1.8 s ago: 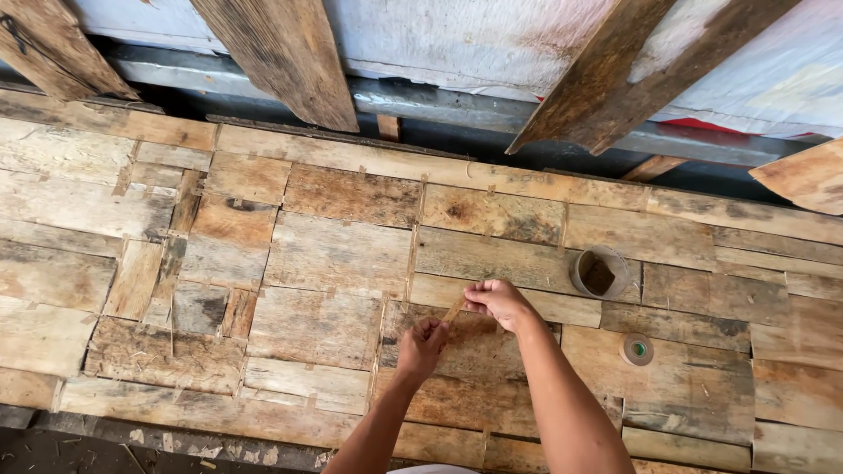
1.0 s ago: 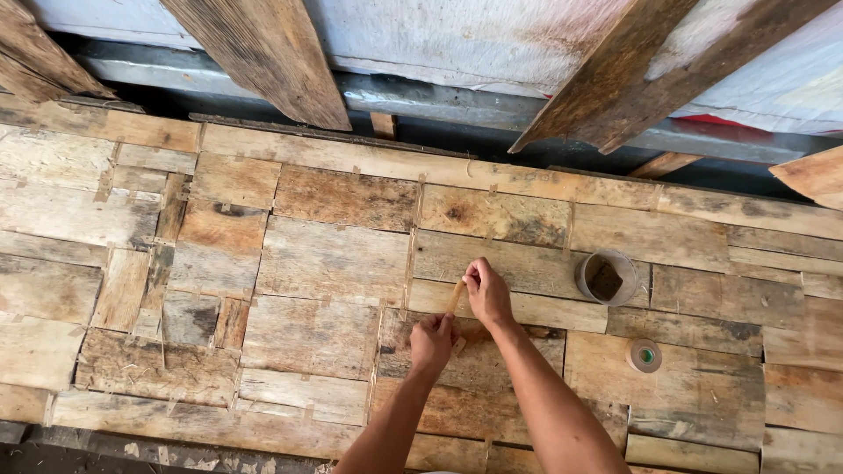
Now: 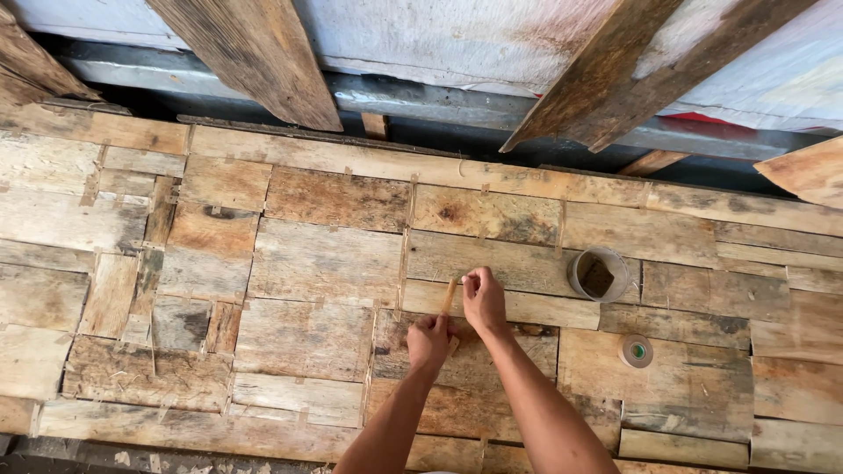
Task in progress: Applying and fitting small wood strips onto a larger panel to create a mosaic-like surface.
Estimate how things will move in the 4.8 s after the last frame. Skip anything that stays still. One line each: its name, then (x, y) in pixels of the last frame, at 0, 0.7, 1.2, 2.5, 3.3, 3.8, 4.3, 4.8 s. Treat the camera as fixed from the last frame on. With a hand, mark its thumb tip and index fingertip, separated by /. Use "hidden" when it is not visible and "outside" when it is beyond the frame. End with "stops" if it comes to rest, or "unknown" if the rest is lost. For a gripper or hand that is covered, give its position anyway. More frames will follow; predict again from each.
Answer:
brown paper tape strip: (448, 298) (446, 300) (445, 305) (471, 328) (426, 314) (403, 315) (397, 322) (404, 318)
left hand: (444, 314)/(452, 326) (444, 311)/(453, 325) (442, 314)/(450, 330) (476, 329)/(474, 340) (425, 319)/(431, 328) (403, 319)/(413, 321) (391, 327)/(405, 329) (399, 322)/(412, 330)
right hand: (464, 276)/(471, 276) (450, 280)/(470, 286) (449, 277)/(469, 283) (444, 288)/(467, 284) (443, 285)/(469, 283) (443, 281)/(467, 284) (459, 274)/(473, 286) (455, 309)/(460, 308)

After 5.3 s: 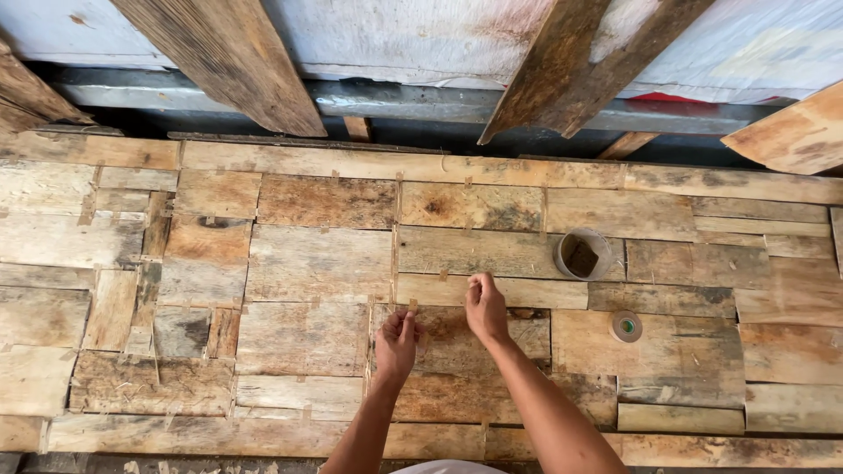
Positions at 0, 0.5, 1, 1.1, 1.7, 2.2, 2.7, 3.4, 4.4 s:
brown paper tape strip: (412, 308) (431, 317) (438, 310) (439, 310) (437, 310) (438, 314) (437, 316) (436, 322) (424, 332)
left hand: (411, 313)/(420, 316) (431, 317)/(438, 325) (436, 313)/(445, 320) (437, 315)/(445, 320) (434, 320)/(440, 330) (436, 320)/(442, 329) (435, 319)/(443, 329) (435, 320)/(436, 332) (432, 331)/(431, 333)
right hand: (472, 282)/(474, 280) (458, 303)/(459, 303) (452, 293)/(459, 298) (452, 290)/(461, 301) (444, 298)/(457, 308) (438, 299)/(458, 308) (433, 308)/(460, 309) (431, 310)/(459, 309) (437, 302)/(454, 309)

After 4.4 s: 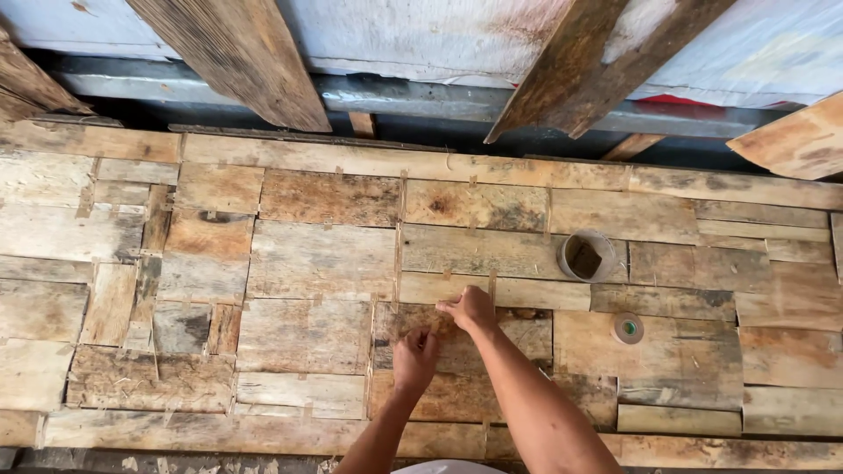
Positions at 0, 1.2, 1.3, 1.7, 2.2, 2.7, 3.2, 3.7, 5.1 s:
brown paper tape strip: (424, 333) (430, 339) (432, 339) (428, 330) (422, 312) (435, 299) (442, 292) (422, 293) (427, 297)
clear plastic cup with brown sponge: (587, 257) (587, 257) (587, 257) (587, 257) (587, 257) (591, 256) (533, 254) stops
left hand: (432, 332)/(431, 334) (434, 341)/(432, 326) (434, 341)/(426, 322) (426, 337)/(428, 343) (419, 324)/(421, 320) (432, 313)/(436, 320) (441, 306)/(445, 312) (419, 305)/(426, 312) (422, 310)/(424, 311)
right hand: (437, 304)/(453, 310) (440, 342)/(442, 341) (439, 343)/(443, 340) (449, 327)/(450, 312) (460, 301)/(469, 301) (566, 275)/(578, 267) (511, 275)/(516, 269) (503, 274)/(522, 259) (454, 330)/(454, 300)

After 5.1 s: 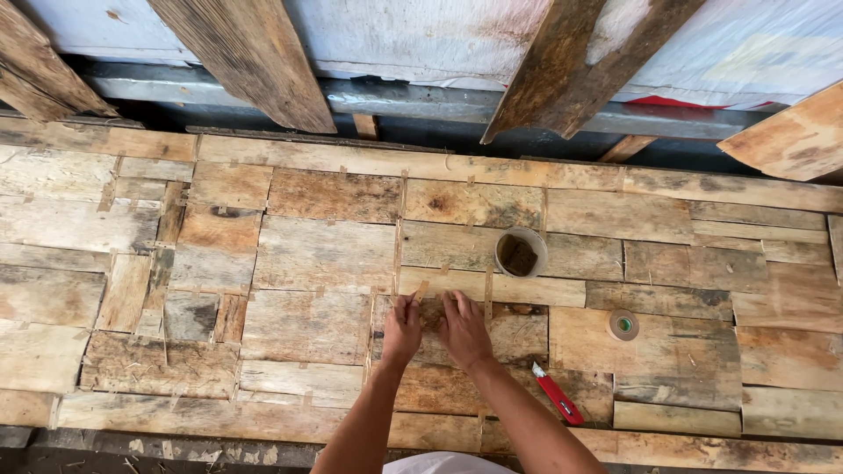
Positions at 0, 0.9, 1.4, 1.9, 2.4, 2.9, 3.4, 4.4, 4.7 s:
right hand: (446, 322)/(446, 293) (441, 322)/(444, 288) (475, 284)/(496, 259) (482, 278)/(502, 257) (453, 326)/(439, 295) (459, 297)/(451, 274) (439, 290)/(460, 285) (461, 272)/(457, 282) (450, 273)/(453, 283)

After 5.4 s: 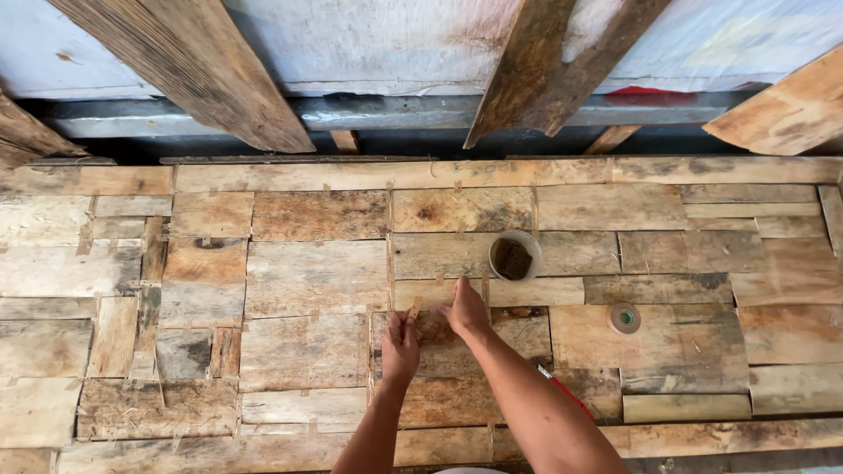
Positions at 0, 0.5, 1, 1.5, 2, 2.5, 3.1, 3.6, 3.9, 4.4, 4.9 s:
brown paper tape strip: (415, 307) (415, 311) (415, 303) (412, 309) (397, 313) (391, 329) (458, 336) (400, 341) (398, 337) (406, 332) (392, 329)
left hand: (410, 320)/(415, 317) (409, 317)/(412, 314) (409, 320)/(411, 321) (410, 318)/(414, 323) (399, 329)/(404, 332) (395, 344)/(402, 345) (460, 358)/(466, 359) (409, 356)/(409, 350) (403, 355)/(403, 352) (408, 355)/(409, 352) (395, 351)/(395, 348)
right hand: (460, 282)/(457, 294) (457, 273)/(455, 292) (429, 313)/(456, 292) (429, 312)/(454, 290) (431, 311)/(454, 293) (508, 317)/(504, 324) (528, 344)/(531, 348) (473, 377)/(484, 360) (478, 362)/(485, 355) (477, 344)/(480, 358) (468, 366)/(481, 357)

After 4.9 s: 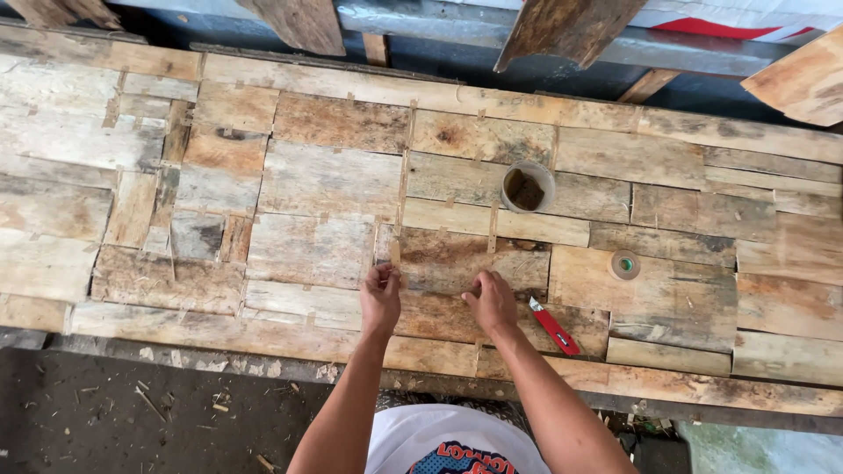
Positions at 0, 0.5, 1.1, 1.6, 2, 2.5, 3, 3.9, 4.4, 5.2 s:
brown paper tape strip: (395, 254) (492, 259) (566, 261) (573, 252) stops
red utility knife: (553, 327) (553, 327) (553, 327) (552, 313) (538, 301) (495, 287) (511, 291) (476, 282) (445, 281) (445, 281)
left hand: (395, 271)/(396, 269) (491, 274)/(491, 271) (507, 284)/(499, 291) (483, 282)/(482, 282) (433, 294)/(427, 267) (431, 291)/(416, 261) (432, 289)/(417, 262) stops
right hand: (464, 295)/(478, 288) (499, 279)/(503, 263) (584, 265)/(584, 261) (546, 316)/(564, 299) (532, 303)/(537, 288) (495, 284)/(493, 282) (504, 296)/(511, 286) (482, 287)/(475, 264) (456, 290)/(442, 270) (458, 289)/(442, 271)

